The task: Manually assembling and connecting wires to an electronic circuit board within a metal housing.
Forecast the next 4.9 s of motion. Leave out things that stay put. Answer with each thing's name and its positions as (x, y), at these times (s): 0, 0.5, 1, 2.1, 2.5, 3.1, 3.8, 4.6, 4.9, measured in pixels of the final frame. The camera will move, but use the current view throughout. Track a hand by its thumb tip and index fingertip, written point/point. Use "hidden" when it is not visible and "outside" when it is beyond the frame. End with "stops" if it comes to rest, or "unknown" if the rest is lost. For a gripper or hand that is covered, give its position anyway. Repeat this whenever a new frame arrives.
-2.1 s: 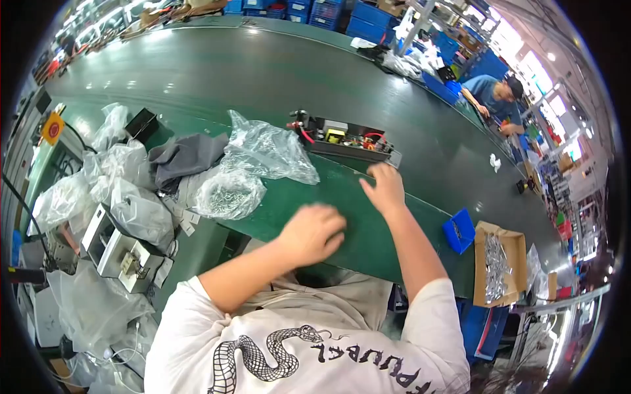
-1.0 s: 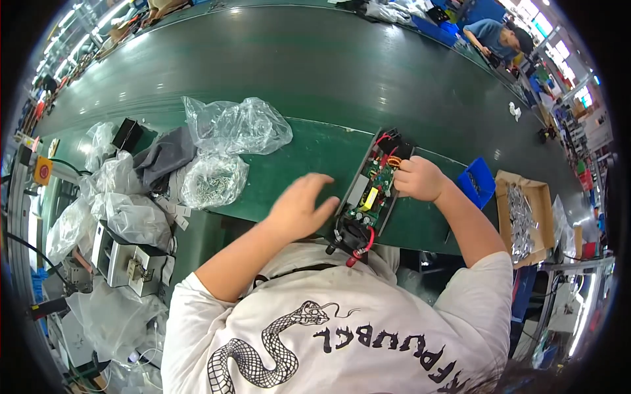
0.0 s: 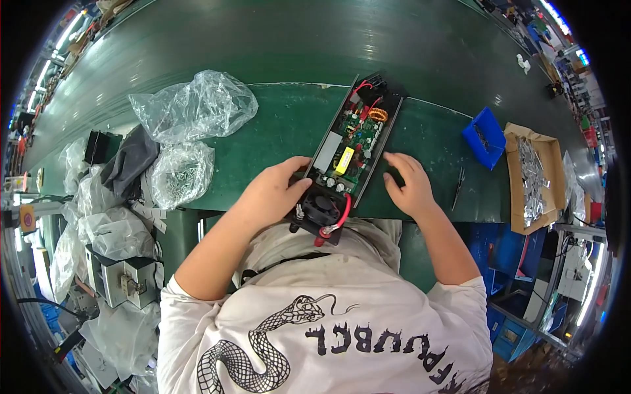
circuit board assembly with fan and socket panel: (346, 158) (344, 159) (344, 159) (341, 156) (346, 178) (339, 186) (317, 193) (307, 198) (285, 189)
gray metal channel housing: (356, 143) (353, 144) (353, 144) (350, 143) (359, 170) (355, 180) (342, 182) (352, 172) (346, 171)
left hand: (309, 182)/(308, 164) (308, 187)/(308, 168) (307, 191)/(300, 177) (285, 242)/(307, 206) (278, 241)/(299, 230) (290, 249)/(298, 237) (232, 240)/(253, 230) (238, 225)/(242, 187) (207, 202)/(217, 176)
right hand: (389, 175)/(387, 153) (393, 173)/(391, 160) (394, 171)/(393, 162) (366, 176)/(373, 149) (363, 201)/(385, 183) (407, 179)/(416, 174) (389, 193)/(423, 166) (336, 218)/(322, 206) (307, 229)/(301, 213)

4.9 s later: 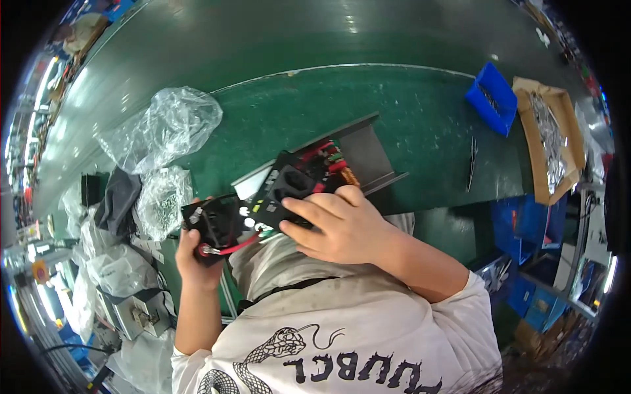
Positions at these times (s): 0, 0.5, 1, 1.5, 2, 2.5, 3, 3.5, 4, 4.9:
circuit board assembly with fan and socket panel: (268, 200) (254, 195) (229, 223) (217, 223) (215, 225) (234, 221) (255, 198) (250, 200) (227, 198) (227, 208)
gray metal channel housing: (335, 165) (330, 173) (334, 213) (316, 227) (302, 233) (314, 225) (324, 178) (369, 136) (414, 46) (313, 58)
left hand: (189, 231)/(200, 198) (163, 215)/(185, 197) (159, 207)/(182, 194) (159, 210)/(178, 197) (157, 212)/(175, 199) (152, 220)/(172, 196) (175, 218)/(188, 185) (180, 233)/(188, 198) (167, 236)/(173, 208) (183, 258)/(180, 228)
right hand: (301, 241)/(288, 227) (363, 210)/(374, 189) (343, 262)/(348, 265) (322, 274)/(318, 281) (310, 280)/(304, 286) (324, 268)/(327, 270) (368, 205)/(378, 197) (438, 142)/(435, 129) (449, 106)/(457, 71) (313, 106)/(307, 105)

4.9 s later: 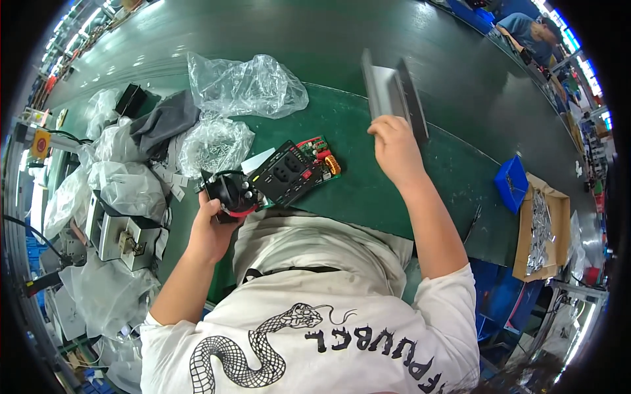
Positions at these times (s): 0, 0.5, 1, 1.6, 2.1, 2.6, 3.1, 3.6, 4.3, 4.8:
circuit board assembly with fan and socket panel: (274, 177) (277, 196) (319, 187) (332, 198) (352, 180) (371, 178) (358, 176) stops
gray metal channel housing: (394, 98) (359, 81) stops
left hand: (214, 200)/(217, 174) (234, 243)/(233, 211) (311, 254)/(303, 225) (313, 221)/(317, 219) (323, 216)/(311, 217) (311, 54)/(309, 43) (301, 98)/(296, 97) (281, 144)/(274, 142) stops
right hand: (379, 132)/(375, 130) (358, 196)/(364, 176) (370, 206)/(373, 188) (362, 265)/(394, 219) (392, 225)/(413, 206) (413, 207)/(430, 185) (407, 202)/(415, 186) (403, 194)/(413, 187) (411, 192)/(418, 183) (397, 211)/(414, 187)

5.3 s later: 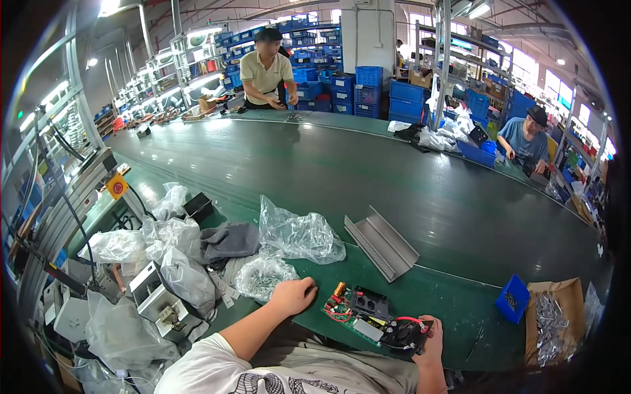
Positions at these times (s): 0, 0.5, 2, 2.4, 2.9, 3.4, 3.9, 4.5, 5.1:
large clear plastic bag: (298, 235) (298, 235) (294, 235) (296, 231) (278, 239) (271, 254) (309, 251) stops
small gray insulating pads: hidden hidden hidden hidden (289, 212) (289, 212) (289, 212) (316, 218) hidden
left hand: (316, 290)/(310, 287) (314, 290)/(308, 287) (326, 230)/(322, 224) (323, 228)/(320, 224) (298, 236)/(291, 229) (271, 231)/(274, 228) (261, 219)/(264, 218) (305, 224)/(306, 223) (328, 226)/(328, 222)
right hand: (408, 341)/(420, 321) (408, 338)/(420, 322) (425, 332)/(426, 329) (420, 329)/(425, 321) (415, 335)/(421, 322) (421, 331)/(423, 323) stops

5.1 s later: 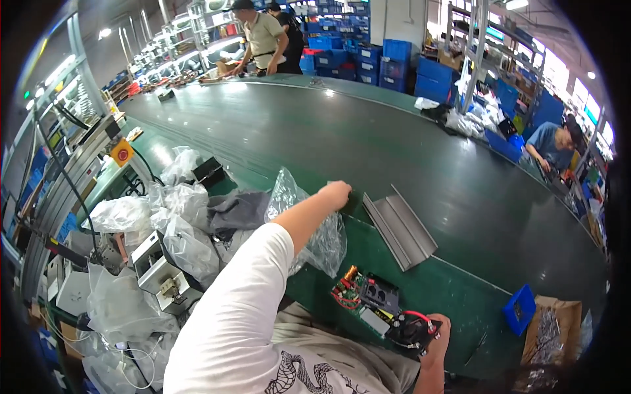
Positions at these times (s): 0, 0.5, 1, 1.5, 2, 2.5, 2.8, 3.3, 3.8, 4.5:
gray metal channel housing: (400, 228) (400, 228) (400, 228) (400, 228) (400, 228) (400, 228) (400, 228) (400, 228) (411, 232) (452, 277)
small gray insulating pads: hidden hidden (349, 190) (361, 195) (367, 190) (373, 185) (377, 181) (265, 291) (278, 338) (345, 347)
left hand: (345, 200)/(346, 196) (350, 204)/(351, 203) (347, 190)/(348, 187) (347, 193)/(350, 192) (360, 203)/(366, 199) (374, 211)/(376, 208) (368, 182)/(367, 182) (297, 264)/(294, 269) (314, 302)/(315, 304) (364, 327)/(363, 329)
right hand: (426, 327)/(427, 319) (431, 323)/(431, 318) (422, 329)/(425, 323) (423, 329)/(426, 322) (423, 330)/(425, 323) (425, 329)/(426, 323) (439, 319)/(437, 317) (481, 297)/(478, 299) (410, 255)/(421, 252) (366, 354)/(376, 339)

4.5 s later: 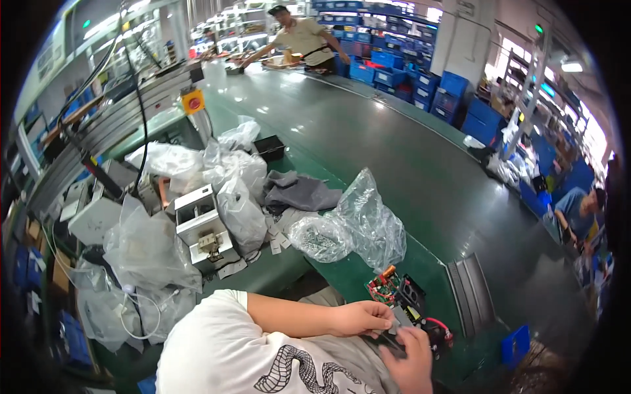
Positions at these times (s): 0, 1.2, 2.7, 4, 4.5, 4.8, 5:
circuit board assembly with fan and socket panel: (407, 306) (407, 306) (407, 306) (407, 306) (407, 314) (400, 311) (391, 310)
small gray insulating pads: (392, 326) (384, 331) (381, 330) (444, 325) (426, 294) (412, 303) (418, 326)
left hand: (390, 324)/(388, 325) (380, 323)/(382, 322) (376, 329)/(379, 329) (378, 293)/(378, 292) (382, 302)/(387, 299) (349, 302)/(355, 299) (341, 314)/(348, 311)
right hand: (384, 351)/(399, 336) (387, 340)/(390, 337) (378, 338)/(380, 333) (448, 321)/(446, 318) (427, 286)/(424, 293) (417, 294)/(412, 300) (421, 321)/(414, 326)

